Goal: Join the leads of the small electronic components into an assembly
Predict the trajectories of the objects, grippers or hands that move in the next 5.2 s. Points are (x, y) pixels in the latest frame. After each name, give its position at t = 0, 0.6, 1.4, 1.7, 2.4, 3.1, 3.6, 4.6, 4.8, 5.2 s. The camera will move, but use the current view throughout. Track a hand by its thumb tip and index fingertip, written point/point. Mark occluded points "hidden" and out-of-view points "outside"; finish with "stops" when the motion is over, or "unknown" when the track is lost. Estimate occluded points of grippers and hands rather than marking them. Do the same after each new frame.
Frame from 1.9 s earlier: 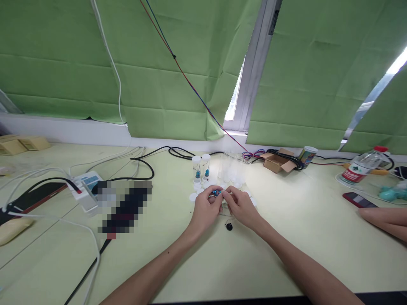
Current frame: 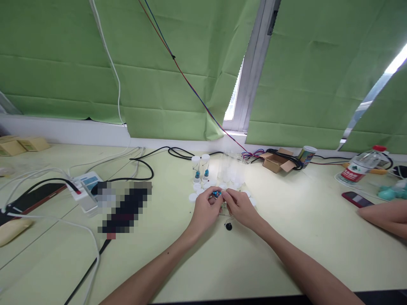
left hand: (226, 193)/(225, 193) (225, 192)/(224, 193) (225, 193)/(225, 194) (225, 193)/(225, 193) (225, 193)/(225, 194) (227, 194)/(226, 194) (226, 193)/(225, 194) (221, 188)/(224, 194) (221, 188)/(225, 196) (219, 189)/(221, 202)

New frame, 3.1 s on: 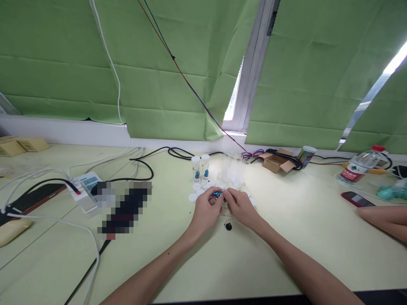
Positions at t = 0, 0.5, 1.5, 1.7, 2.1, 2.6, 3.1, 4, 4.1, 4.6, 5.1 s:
left hand: (227, 194)/(226, 194) (225, 193)/(225, 194) (221, 188)/(224, 195) (221, 189)/(224, 197) (219, 189)/(221, 203) (220, 188)/(222, 196) stops
right hand: (224, 191)/(230, 205) (224, 192)/(229, 204) (221, 196)/(224, 200) (222, 194)/(227, 202) (224, 190)/(229, 206) (222, 193)/(230, 205) (222, 193)/(226, 203) (221, 196)/(223, 199) (221, 197)/(222, 198) (223, 193)/(226, 202) (223, 194)/(227, 204)

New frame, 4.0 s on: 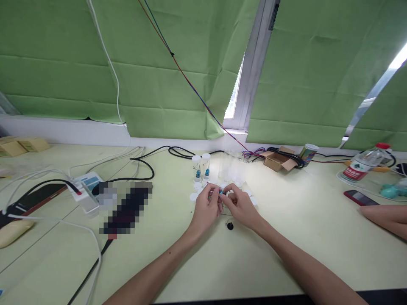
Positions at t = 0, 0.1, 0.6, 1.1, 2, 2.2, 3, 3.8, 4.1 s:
right hand: (222, 195)/(224, 198) (222, 196)/(223, 197) (224, 193)/(227, 201) (224, 194)/(229, 203) (222, 196)/(223, 193) (224, 194)/(224, 197) (224, 192)/(227, 203) (222, 196)/(223, 194) (224, 192)/(229, 204)

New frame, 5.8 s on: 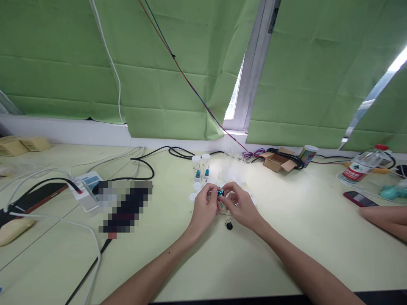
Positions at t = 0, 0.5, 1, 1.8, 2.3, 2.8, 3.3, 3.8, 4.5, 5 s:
right hand: (221, 197)/(222, 192) (223, 192)/(221, 199) (223, 196)/(224, 193) (221, 196)/(222, 194) (221, 194)/(222, 197) (223, 193)/(228, 206) (222, 194)/(225, 202) (222, 195)/(223, 197) (222, 195)/(223, 201) (221, 197)/(221, 197)

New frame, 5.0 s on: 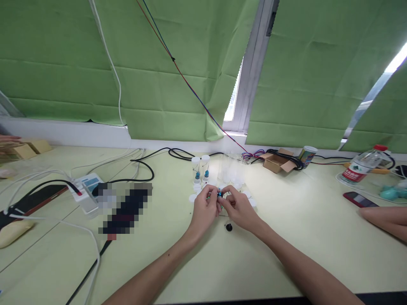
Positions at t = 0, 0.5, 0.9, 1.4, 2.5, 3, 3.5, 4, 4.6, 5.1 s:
small blue component with wire leads: (220, 194) (220, 194) (221, 194) (221, 193) (220, 194) (219, 193) (224, 203) hidden hidden (235, 198)
left hand: (219, 189)/(220, 195) (219, 188)/(220, 195) (220, 189)/(221, 196) (222, 189)/(221, 197) (221, 189)/(221, 195) (221, 189)/(218, 192) (228, 203)/(232, 207) (237, 205)/(241, 211) (238, 205)/(242, 211) (233, 202)/(235, 195)
right hand: (220, 198)/(221, 198) (221, 198)/(220, 196) (221, 198)/(221, 199) (222, 197)/(224, 202) (221, 199)/(222, 201) (221, 200)/(219, 200) (232, 185)/(227, 189) (232, 182)/(226, 189) (232, 182)/(233, 192) (240, 179)/(240, 189)

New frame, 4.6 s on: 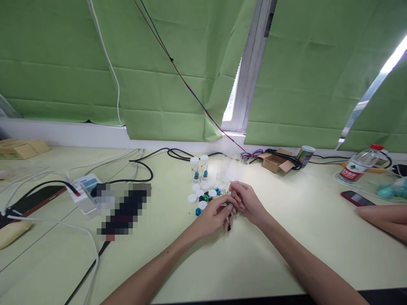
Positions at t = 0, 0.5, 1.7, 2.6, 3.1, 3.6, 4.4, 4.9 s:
small blue component with wire leads: hidden (234, 198) hidden (227, 190) (225, 199) (222, 205) (236, 189) (235, 181)
left hand: (236, 205)/(241, 210) (232, 202)/(234, 195) (227, 200)/(230, 203) (226, 200)/(230, 203) (212, 194)/(213, 180) (217, 196)/(219, 191) (212, 200)/(216, 196) (213, 202)/(217, 200)
right hand: (231, 182)/(231, 192) (239, 179)/(238, 189) (226, 180)/(228, 187) (229, 180)/(228, 186) (230, 190)/(227, 194) (228, 195)/(225, 199) (249, 176)/(244, 181) (256, 170)/(252, 177)

